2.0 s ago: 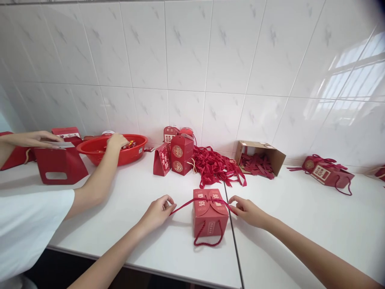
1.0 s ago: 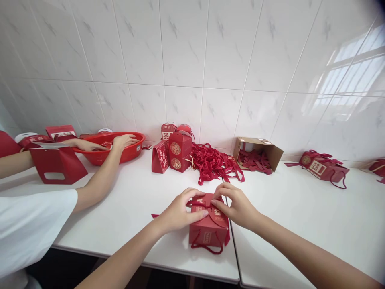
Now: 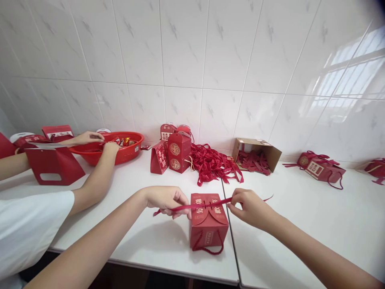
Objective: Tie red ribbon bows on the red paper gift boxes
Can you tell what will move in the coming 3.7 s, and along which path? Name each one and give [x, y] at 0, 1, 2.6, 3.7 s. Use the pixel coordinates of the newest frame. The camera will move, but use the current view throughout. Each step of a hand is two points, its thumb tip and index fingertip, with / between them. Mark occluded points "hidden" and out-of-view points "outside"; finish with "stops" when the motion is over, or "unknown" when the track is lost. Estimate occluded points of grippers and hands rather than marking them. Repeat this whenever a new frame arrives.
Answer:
red gift box with cord handle: [208, 221] [205, 218] [290, 181] [309, 167]
red ribbon threaded in gift box: [207, 205] [207, 198] [290, 168] [311, 156]
left hand: [189, 212]/[185, 219] [204, 200]/[211, 205] [180, 197]/[182, 194] [197, 192]/[200, 187]
right hand: [227, 204]/[234, 214] [213, 208]/[214, 208] [292, 186]/[316, 181] [207, 183]/[201, 175]

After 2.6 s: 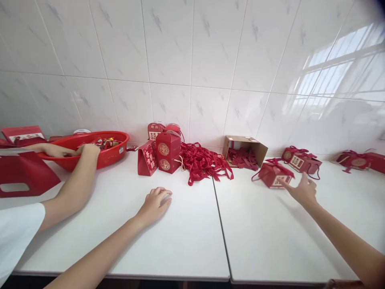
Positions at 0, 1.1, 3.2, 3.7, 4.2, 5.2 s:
red gift box with cord handle: [276, 176] [290, 162] stops
red ribbon threaded in gift box: [276, 164] [292, 152] stops
dark red leather strap: hidden hidden hidden [239, 146] [212, 140] [204, 167]
small gold fastener: hidden hidden hidden hidden [171, 143] [200, 155]
left hand: [170, 200]/[172, 197] [188, 194]/[191, 187] unknown
right hand: [278, 181]/[298, 175] [198, 183]/[192, 175] [230, 156]/[232, 155] [237, 146]/[236, 145] [212, 137]/[209, 129] [202, 161]/[198, 150]

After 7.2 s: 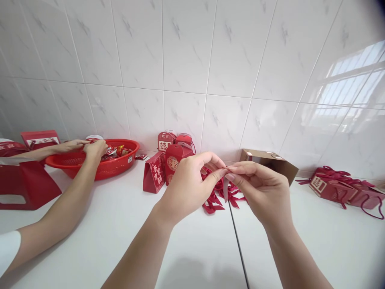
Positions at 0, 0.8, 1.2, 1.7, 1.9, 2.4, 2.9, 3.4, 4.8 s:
red floral tapered gift box: [154, 173] [154, 173] [154, 173] [156, 172] [153, 169] [208, 162] [236, 179] [236, 178] [233, 191]
dark red leather strap: [226, 187] [230, 215] [224, 203] [226, 196] [228, 193] [223, 185] [238, 183] [235, 190] [225, 189]
small gold fastener: hidden [236, 174] [239, 176] [245, 178] [244, 178] [242, 176] [253, 170] hidden hidden
left hand: [225, 169]/[226, 173] [234, 171]/[232, 174] [213, 159]/[209, 158] [157, 161]/[146, 161] [154, 160]/[149, 163] [203, 151]/[198, 137] [236, 167]/[233, 165] [236, 170]/[235, 166] [220, 173]/[237, 171]
right hand: [229, 177]/[232, 172] [241, 178]/[235, 166] [241, 182]/[241, 176] [247, 183]/[251, 186] [251, 183]/[256, 184] [241, 179]/[244, 179] [254, 172]/[255, 171] [251, 173]/[248, 173] [233, 205]/[254, 204]

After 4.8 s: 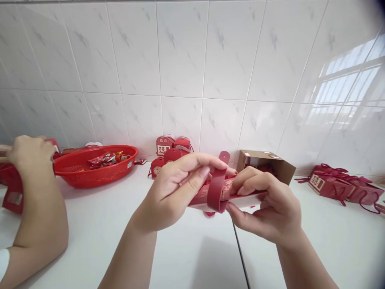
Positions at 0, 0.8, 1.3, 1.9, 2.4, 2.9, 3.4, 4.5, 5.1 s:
red floral tapered gift box: [229, 191] [240, 187] [241, 180] [238, 174] [239, 176] [239, 175] [246, 179] [276, 156] [320, 145]
dark red leather strap: [217, 189] [225, 186] [230, 196] [225, 204] [232, 205] [227, 196] [225, 244] [220, 221] [228, 237]
small gold fastener: hidden [235, 172] [236, 179] [237, 187] [236, 182] [235, 178] [238, 208] [239, 205] [250, 224]
left hand: [211, 174]/[227, 171] [225, 179]/[238, 171] [232, 191]/[249, 188] [220, 180]/[245, 179] [221, 198]/[246, 190] [227, 198]/[232, 191] [233, 247]/[218, 262] [236, 178]/[234, 210] [235, 200]/[272, 217]
right hand: [227, 204]/[244, 202] [235, 198]/[251, 193] [240, 194]/[255, 192] [240, 196]/[257, 208] [241, 194]/[260, 198] [239, 189]/[257, 195] [244, 214]/[265, 239] [263, 201]/[260, 228] [266, 215]/[266, 224]

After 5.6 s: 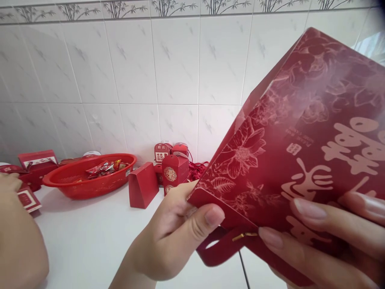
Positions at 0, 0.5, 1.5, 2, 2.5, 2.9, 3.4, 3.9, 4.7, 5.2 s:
red floral tapered gift box: [301, 153] [279, 174] [295, 171] [298, 171] [289, 174] [261, 177] [252, 174] [269, 195] [340, 236] [340, 236]
dark red leather strap: [220, 249] [221, 236] [218, 250] [218, 254] [217, 240] [237, 220] [240, 220] hidden hidden hidden
small gold fastener: [242, 236] [240, 218] [255, 250] [256, 257] [251, 233] [248, 216] [251, 207] hidden hidden hidden
left hand: [226, 211]/[220, 246] [215, 189]/[244, 206] unknown

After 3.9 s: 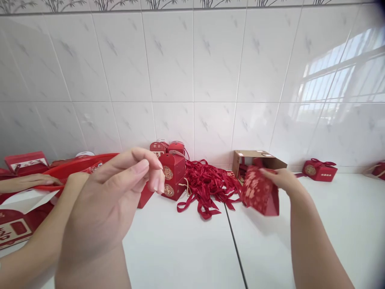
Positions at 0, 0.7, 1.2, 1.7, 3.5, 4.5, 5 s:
red floral tapered gift box: [260, 191] [326, 229] [326, 229] [323, 225] [327, 195] stops
red satin ribbon: hidden hidden hidden hidden hidden [210, 204] [238, 185]
left hand: [146, 162]/[159, 172] [151, 163]/[163, 162] [149, 161]/[160, 161] [144, 167]/[151, 175] unknown
right hand: [260, 171]/[270, 180] [294, 164]/[294, 159] [252, 163]/[252, 162] [337, 259]/[310, 244] [315, 208]/[332, 213] [206, 206]/[207, 208] [244, 163]/[251, 162]

